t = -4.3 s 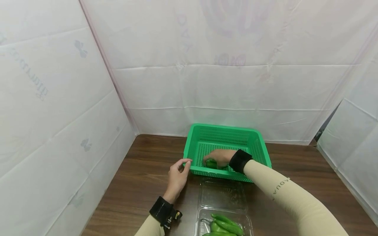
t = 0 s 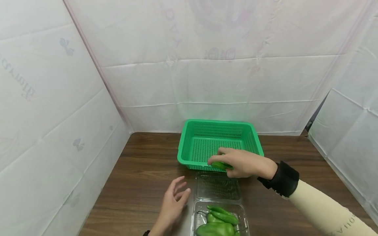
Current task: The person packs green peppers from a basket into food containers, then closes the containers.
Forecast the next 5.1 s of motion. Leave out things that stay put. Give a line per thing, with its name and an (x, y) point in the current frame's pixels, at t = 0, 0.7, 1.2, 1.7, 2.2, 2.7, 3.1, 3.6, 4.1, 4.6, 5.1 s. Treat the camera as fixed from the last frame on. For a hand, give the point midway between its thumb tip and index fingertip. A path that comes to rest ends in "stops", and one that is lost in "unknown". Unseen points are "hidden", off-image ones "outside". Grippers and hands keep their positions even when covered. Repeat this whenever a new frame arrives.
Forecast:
small bunch of slim green peppers: (220, 166) (220, 185) (219, 201) (217, 214) (214, 211) (215, 212) (212, 214) (209, 214) stops
left hand: (183, 184) (186, 190) (188, 194) (189, 198) (191, 201) (191, 204) (191, 205) (193, 207) (193, 207) (191, 209) (189, 210)
right hand: (213, 168) (212, 188) (211, 205) (212, 218) (209, 226) (207, 229) (201, 230) (201, 231) (200, 229) (200, 225) (199, 221)

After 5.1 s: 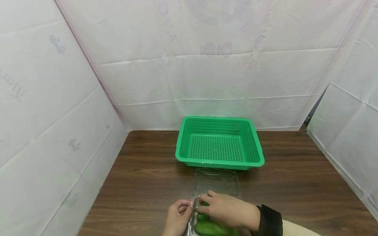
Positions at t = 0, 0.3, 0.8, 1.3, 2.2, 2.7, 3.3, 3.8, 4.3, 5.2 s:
small bunch of slim green peppers: (204, 212) (204, 212) (212, 194) stops
left hand: (188, 207) (188, 207) (183, 197) (184, 186) (188, 185) (189, 187) (188, 194) (187, 195) (187, 191) (187, 180)
right hand: (198, 219) (197, 216) (204, 201) (219, 188) (236, 187) (234, 191) (234, 199) (234, 200) (234, 196) (238, 172)

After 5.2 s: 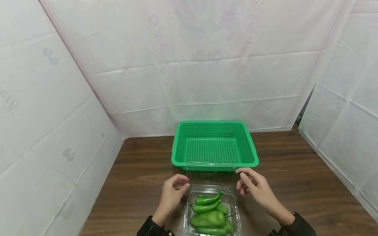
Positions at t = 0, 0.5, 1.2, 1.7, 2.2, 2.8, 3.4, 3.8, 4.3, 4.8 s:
left hand: (184, 184) (184, 183) (187, 192) (189, 203) (190, 210) (190, 210) (190, 211) (190, 210) (190, 210) (187, 205)
right hand: (234, 174) (236, 176) (237, 190) (236, 205) (235, 211) (235, 214) (235, 215) (236, 216) (235, 215) (237, 202)

